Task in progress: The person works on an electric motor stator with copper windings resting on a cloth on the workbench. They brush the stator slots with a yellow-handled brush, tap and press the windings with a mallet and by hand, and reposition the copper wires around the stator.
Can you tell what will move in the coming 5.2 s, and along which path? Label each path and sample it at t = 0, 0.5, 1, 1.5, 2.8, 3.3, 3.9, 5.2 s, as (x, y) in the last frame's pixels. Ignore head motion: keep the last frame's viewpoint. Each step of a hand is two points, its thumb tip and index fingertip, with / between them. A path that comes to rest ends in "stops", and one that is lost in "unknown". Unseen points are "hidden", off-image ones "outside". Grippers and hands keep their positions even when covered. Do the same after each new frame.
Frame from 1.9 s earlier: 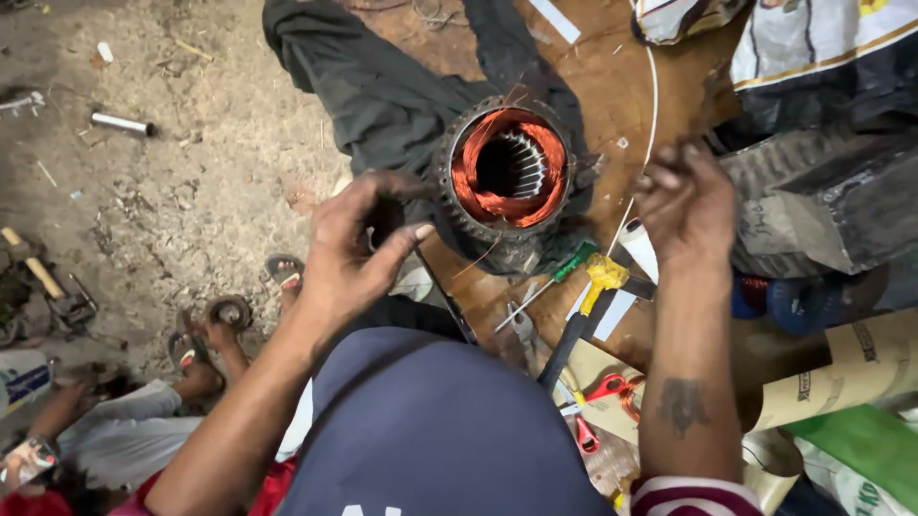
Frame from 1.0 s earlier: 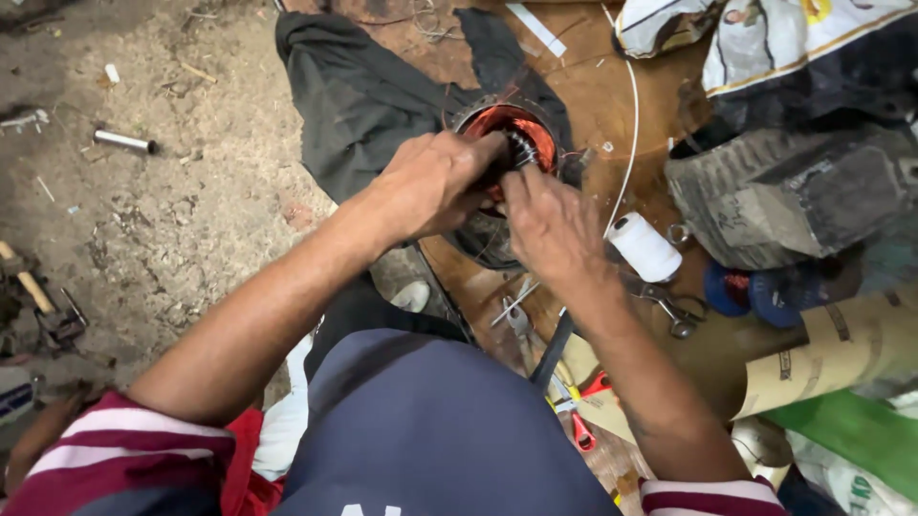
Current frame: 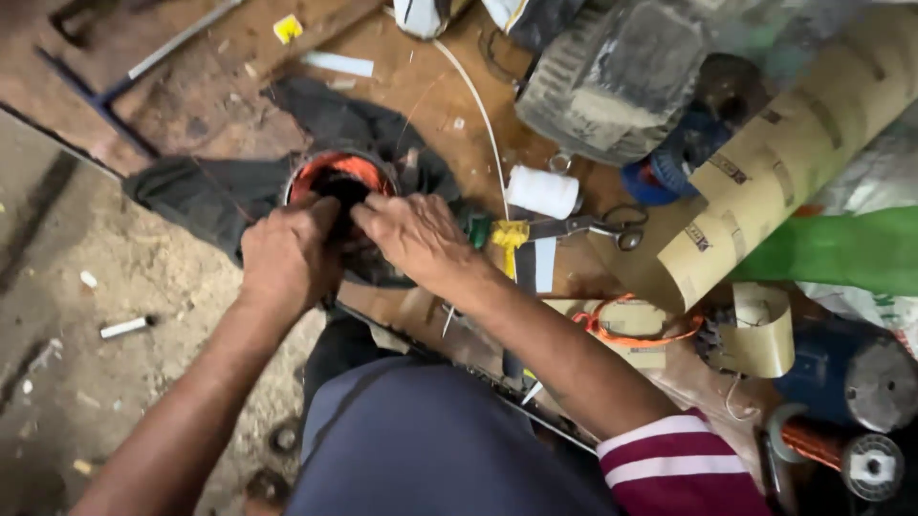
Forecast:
motor stator with copper windings: (343, 205) (350, 187) (352, 199) (331, 182) (316, 165) (304, 162) (301, 161) (297, 167)
yellow mallet with black grip: (511, 269) (511, 269) (511, 269) (510, 256) (474, 229) (477, 240) (450, 249) (406, 177)
left hand: (340, 240)/(335, 218) (353, 231)/(350, 209) (341, 250)/(336, 232) (341, 221)/(333, 201) (341, 224)/(321, 206) (336, 237)/(291, 161) (332, 237)/(289, 163) (332, 220)/(306, 198)
right hand: (368, 225)/(365, 214) (372, 225)/(377, 229) (360, 249)/(368, 258) (497, 290)/(520, 270) (461, 260)/(443, 220) (466, 260)/(443, 228) (464, 265)/(432, 234) (440, 163)/(415, 148)

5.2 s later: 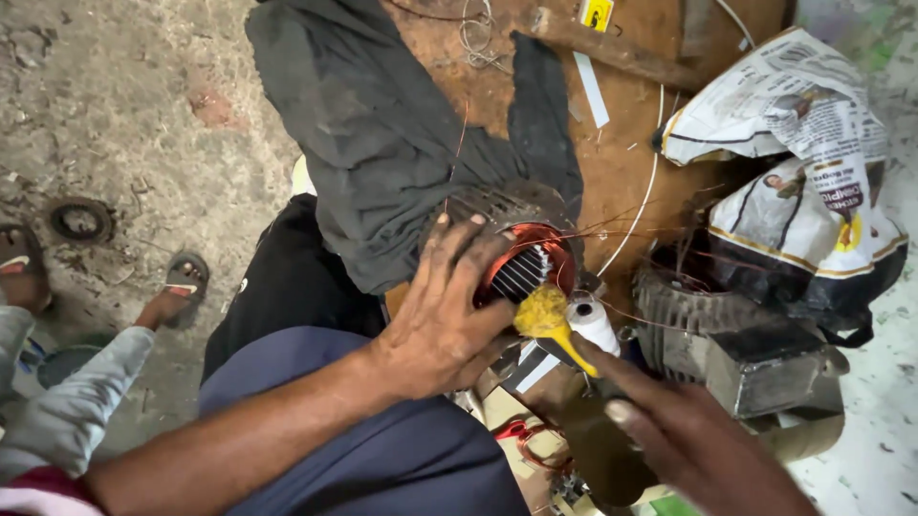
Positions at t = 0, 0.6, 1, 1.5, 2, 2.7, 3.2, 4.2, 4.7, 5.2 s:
motor stator with copper windings: (514, 258) (509, 259) (530, 273) (530, 270) (529, 277) (527, 288) (512, 280) (511, 279) (533, 282) (524, 276)
yellow mallet with black grip: (574, 351) (628, 322) (574, 352) (571, 346) (568, 356) (538, 364) (598, 355) (551, 362) (527, 363) (575, 409)
left hand: (500, 344)/(504, 311) (502, 349)/(505, 327) (512, 356)/(516, 245) (516, 366)/(510, 233) (512, 364)/(501, 239) (512, 371)/(495, 249) (509, 359)/(502, 294) (507, 362)/(489, 324) (517, 366)/(506, 268) (488, 365)/(498, 324)
right hand: (632, 418)/(613, 357) (685, 413)/(689, 339) (610, 422)/(596, 359) (588, 416)/(578, 354) (606, 425)/(598, 362) (609, 430)/(594, 361) (625, 440)/(604, 362) (600, 417)/(574, 345) (566, 413)/(564, 349) (564, 439)/(582, 411)

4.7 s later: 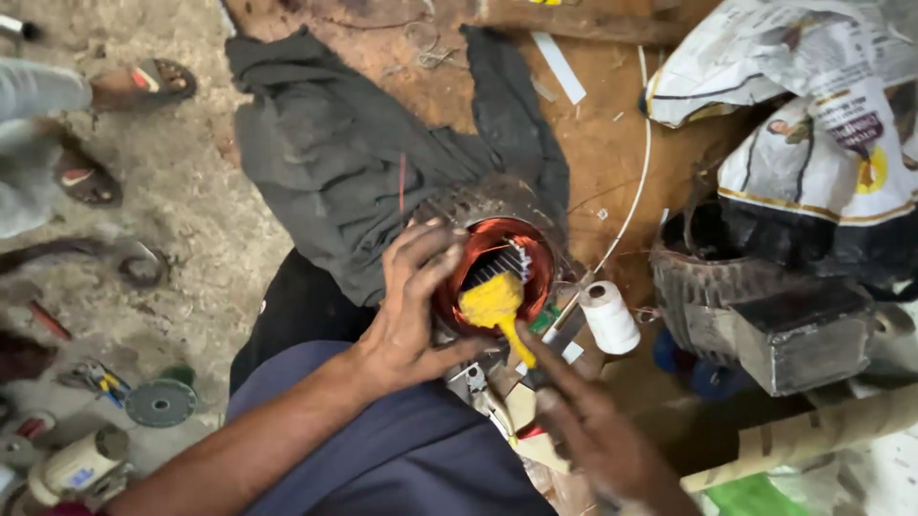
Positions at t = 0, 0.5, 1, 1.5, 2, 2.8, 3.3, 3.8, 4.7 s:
motor stator with copper windings: (492, 258) (489, 253) (513, 267) (510, 262) (520, 227) (507, 243) (500, 254) (520, 283) (556, 275)
yellow mallet with black grip: (516, 341) (573, 383) (576, 365) (558, 374) (554, 372) stops
left hand: (495, 344)/(453, 246) (466, 346)/(468, 304) (493, 343)/(519, 302) (503, 337)/(516, 318) (521, 309)/(534, 273) (504, 304)/(538, 282) (528, 165)/(548, 167) (436, 305)/(461, 220) (453, 208)/(453, 214)
right hand: (557, 387)/(552, 323) (563, 413)/(574, 383) (552, 399)/(582, 368) (533, 391)/(568, 370) unknown

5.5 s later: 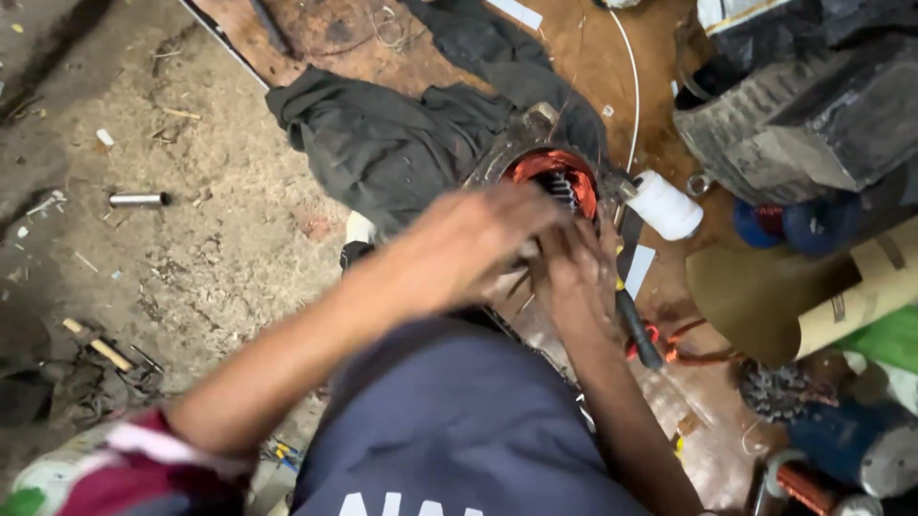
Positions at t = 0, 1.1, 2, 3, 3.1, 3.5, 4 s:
motor stator with copper windings: (542, 189) (555, 209) (543, 210) (545, 166) (544, 172) (542, 170) (557, 209)
left hand: (509, 255)/(554, 227) (506, 237)/(545, 217) (488, 229)/(527, 207) (506, 233)/(520, 213) (509, 225)/(520, 217) (527, 223)/(533, 218) (527, 246)/(526, 250)
right hand: (532, 268)/(534, 229) (543, 258)/(549, 251) (528, 256)/(538, 239) (548, 228)/(552, 221) (550, 231)/(554, 224) (523, 134)/(537, 166) (572, 259)/(574, 250)

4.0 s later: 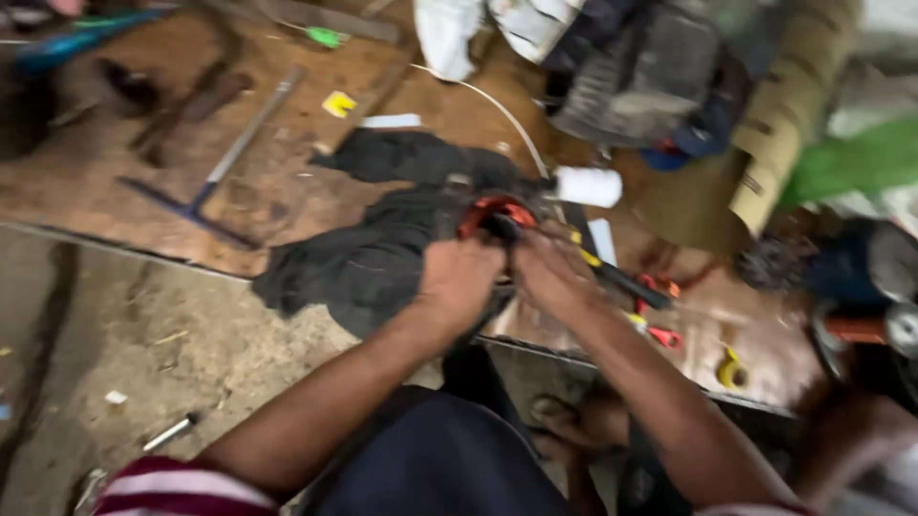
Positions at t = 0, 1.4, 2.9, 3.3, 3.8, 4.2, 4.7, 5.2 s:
motor stator with copper windings: (495, 232) (489, 236) (472, 227) (475, 225) (465, 225) (468, 219) stops
yellow mallet with black grip: (605, 269) (575, 272) (579, 205) (568, 153) (537, 182) (543, 228) (537, 203) (518, 238)
left hand: (484, 266)/(486, 271) (478, 293)/(458, 217) (474, 272)/(457, 245) (473, 264)/(454, 243) (466, 262)/(453, 237) (471, 260)/(411, 192) (475, 260)/(396, 190) (472, 260)/(383, 181)
right hand: (522, 261)/(521, 255) (609, 300)/(583, 275) (612, 225)/(591, 196) (607, 175)/(572, 171) (587, 167)/(566, 146) (577, 240)/(557, 226) (574, 229)/(551, 236) (549, 249)/(533, 227)

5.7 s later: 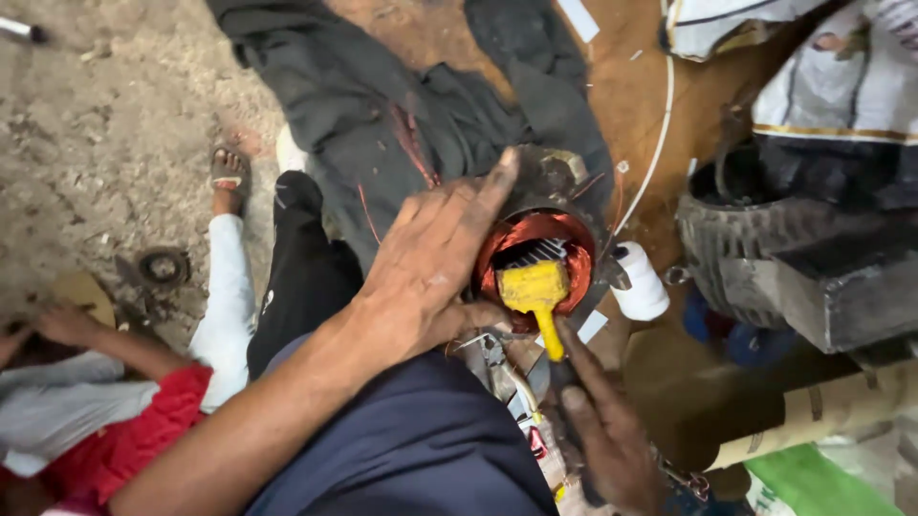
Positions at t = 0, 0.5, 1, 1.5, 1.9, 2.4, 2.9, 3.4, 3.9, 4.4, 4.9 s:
motor stator with copper windings: (535, 251) (512, 240) (517, 233) (515, 231) (524, 228) (524, 228) (524, 228) (524, 228) (524, 228) (593, 238) (658, 285)
yellow mallet with black grip: (551, 338) (596, 314) (514, 358) stops
left hand: (501, 333)/(504, 158) (467, 320)/(411, 183) (363, 200)/(324, 139) (380, 215)/(349, 146) (376, 216)/(342, 148) (381, 216)/(350, 154) (382, 206)/(361, 150) (340, 194)/(342, 180) (474, 199)/(487, 152) (499, 325)/(502, 251) (517, 338)/(512, 307)
right hand: (573, 394)/(574, 340) (578, 349)/(599, 338) (545, 276)/(602, 209) (534, 268)/(586, 218) (575, 249)/(619, 195) (627, 246)/(648, 216) (781, 313)/(799, 317) (716, 368)/(727, 345) (586, 329)/(634, 283) (714, 254)/(676, 195) (558, 376)/(596, 335)

